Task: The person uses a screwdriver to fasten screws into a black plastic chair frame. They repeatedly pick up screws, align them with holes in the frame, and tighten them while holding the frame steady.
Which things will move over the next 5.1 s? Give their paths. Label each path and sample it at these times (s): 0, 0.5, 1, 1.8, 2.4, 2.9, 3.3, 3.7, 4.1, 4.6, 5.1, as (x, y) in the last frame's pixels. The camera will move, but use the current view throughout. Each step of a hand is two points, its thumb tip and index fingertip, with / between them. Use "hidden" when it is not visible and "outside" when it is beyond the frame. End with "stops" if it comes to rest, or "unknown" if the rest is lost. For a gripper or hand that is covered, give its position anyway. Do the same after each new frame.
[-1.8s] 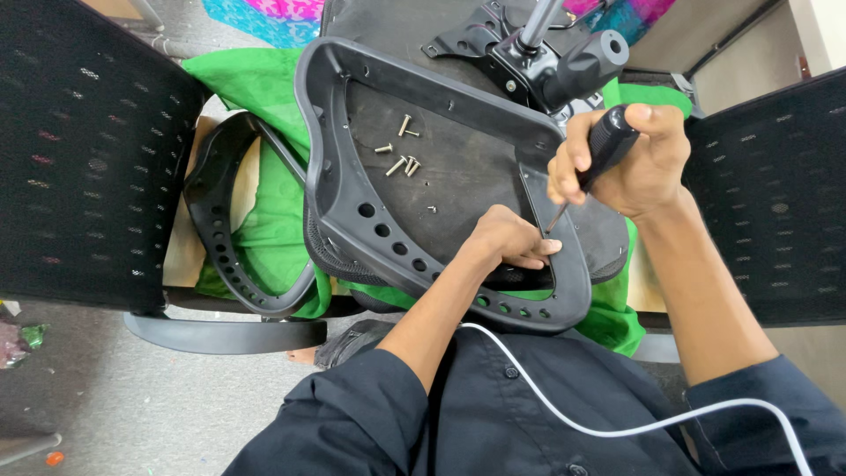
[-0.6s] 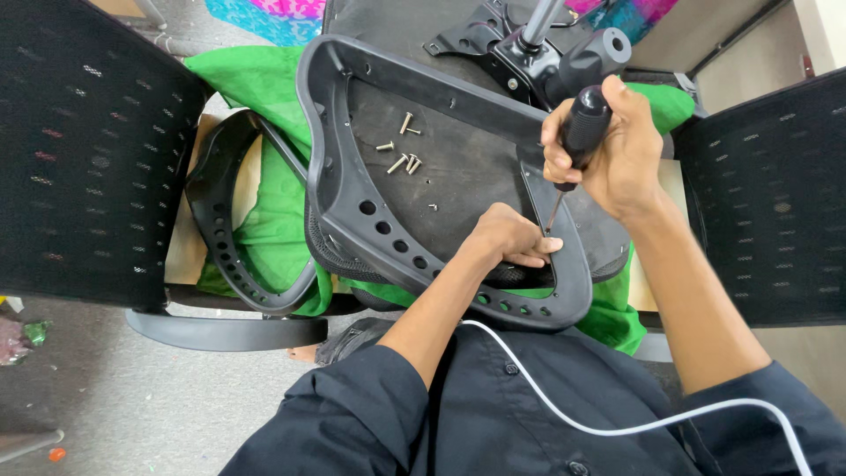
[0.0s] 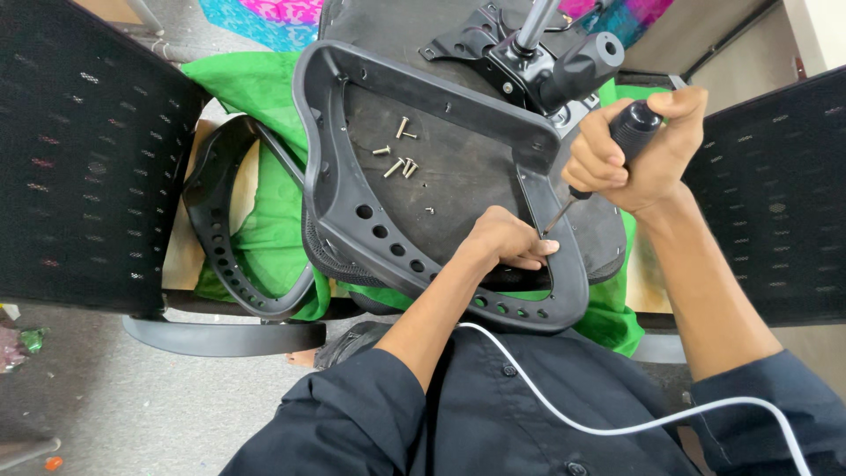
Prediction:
black-handled screwdriver: (619, 145) (594, 145) (615, 151) (593, 141) (600, 149) (617, 143) (617, 157) (623, 149) (613, 158) (608, 153) (606, 157)
left hand: (554, 246)/(542, 249) (555, 247)/(544, 250) (554, 250)/(543, 250) (557, 248)/(544, 257) (558, 248)/(543, 258) (557, 247)/(542, 256) (557, 247)/(545, 253) (559, 247)/(546, 252) (494, 196)/(485, 193) (434, 228)/(433, 198) (433, 221)/(435, 211)
right hand: (668, 95)/(632, 163) (644, 91)/(595, 125) (669, 112)/(611, 152) (648, 78)/(583, 136) (640, 90)/(598, 157) (682, 90)/(608, 138) (673, 107)/(613, 167) (688, 99)/(616, 135) (672, 116)/(604, 137) (675, 121)/(599, 128) (654, 123)/(597, 139)

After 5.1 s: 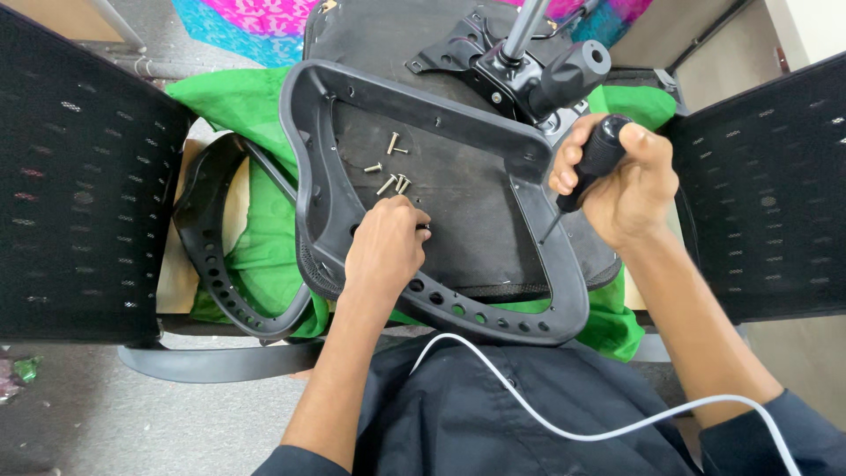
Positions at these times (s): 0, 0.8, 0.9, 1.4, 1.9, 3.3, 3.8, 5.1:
black-handled screwdriver: (591, 163) (577, 181) (585, 177) (609, 170) (605, 178) (613, 152) (596, 166) (601, 169)
left hand: (424, 231)/(425, 222) (421, 224)/(422, 226) (424, 222)/(424, 224) (424, 218)/(422, 220) (419, 212)/(417, 212) (412, 203)/(420, 197) (415, 198)/(416, 197) (420, 209)/(427, 200)
right hand: (635, 129)/(581, 145) (577, 167)/(574, 152) (588, 164)/(582, 158) (640, 123)/(615, 148) (649, 147)/(597, 181) (662, 91)/(615, 169) (638, 109)/(578, 161) (607, 133)/(594, 180)

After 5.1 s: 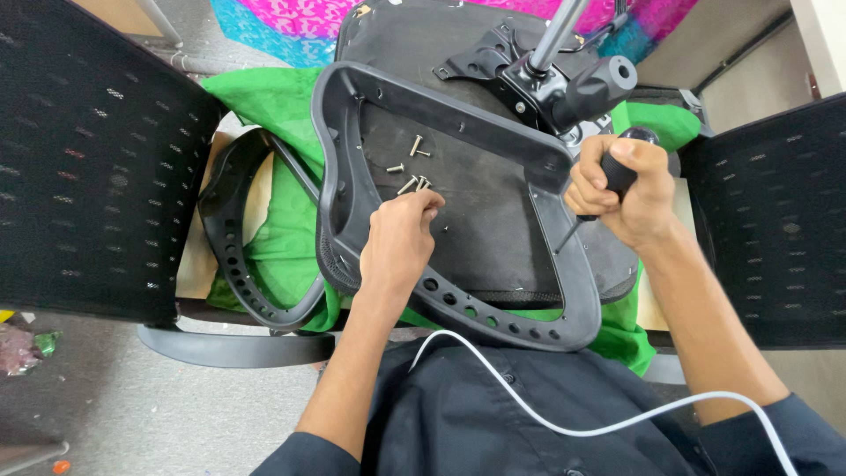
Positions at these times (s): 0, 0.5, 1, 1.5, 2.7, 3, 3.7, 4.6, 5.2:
black-handled screwdriver: (613, 177) (605, 178) (624, 220) (614, 212) (648, 175) (678, 189) (582, 203) (540, 195) (519, 191)
small metal screw: hidden hidden hidden (476, 203) (500, 185) (527, 247) (468, 285) stops
left hand: (432, 209)/(438, 201) (437, 204)/(437, 193) (443, 191)/(459, 188) (465, 201)/(471, 187) (498, 242)/(515, 228) (493, 294)/(494, 290) (450, 278)/(456, 277) (449, 279)/(453, 281) (452, 278)/(447, 284)
right hand: (621, 141)/(605, 188) (555, 152)/(579, 174) (675, 176)/(609, 217) (677, 182)/(606, 205) (662, 174)/(659, 169) (700, 166)/(677, 187) (578, 186)/(571, 198) (519, 212)/(517, 178) (492, 224)/(491, 186)

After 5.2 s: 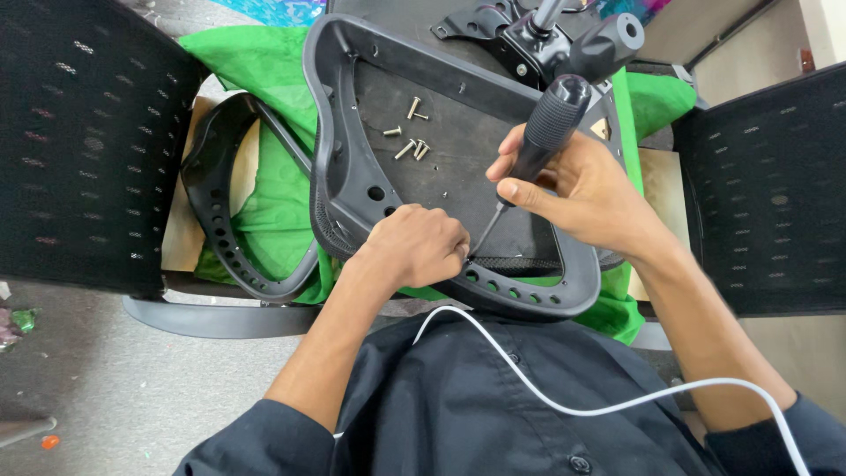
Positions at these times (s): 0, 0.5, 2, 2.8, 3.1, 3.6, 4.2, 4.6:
right hand: (503, 191)/(503, 151) (498, 199)/(511, 164) (487, 186)/(498, 176) (481, 211)/(494, 180) (506, 207)/(483, 167) (486, 207)/(514, 182) (501, 216)/(503, 185) (488, 216)/(506, 187)

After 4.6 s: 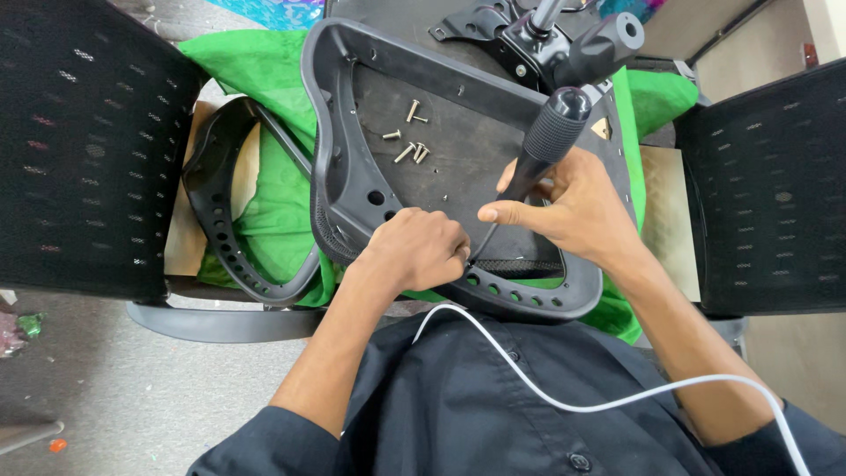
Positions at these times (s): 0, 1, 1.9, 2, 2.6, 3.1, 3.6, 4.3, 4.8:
black-handled screwdriver: (533, 163) (536, 160) (515, 156) (518, 155) (528, 155) (528, 158) (516, 156) (510, 157) (506, 155)
right hand: (488, 219)/(506, 190) (484, 225)/(507, 183) (491, 221)/(488, 192) (492, 224)/(492, 190) (469, 208)/(527, 195) (500, 210)/(472, 171) (485, 226)/(488, 190) (474, 213)/(483, 182) (495, 195)/(483, 183)

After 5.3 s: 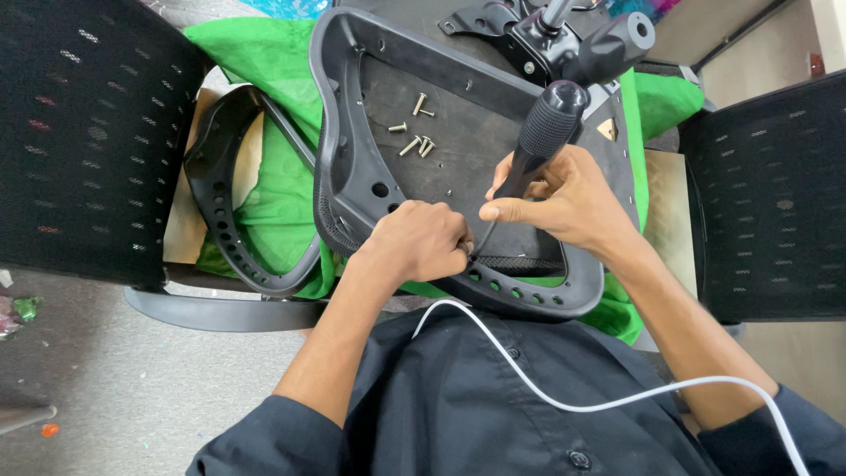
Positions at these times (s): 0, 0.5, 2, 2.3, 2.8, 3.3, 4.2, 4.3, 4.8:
black-handled screwdriver: (530, 155) (512, 155) (534, 170) (536, 173) (522, 171) (521, 168) (542, 177) (542, 179) (544, 168)
right hand: (487, 215)/(499, 189) (516, 210)/(488, 178) (510, 228)/(502, 195) (507, 234)/(499, 198) (508, 219)/(489, 196) (501, 228)/(498, 194) (649, 116)/(511, 147) (615, 118)/(518, 168) (566, 127)/(551, 175)

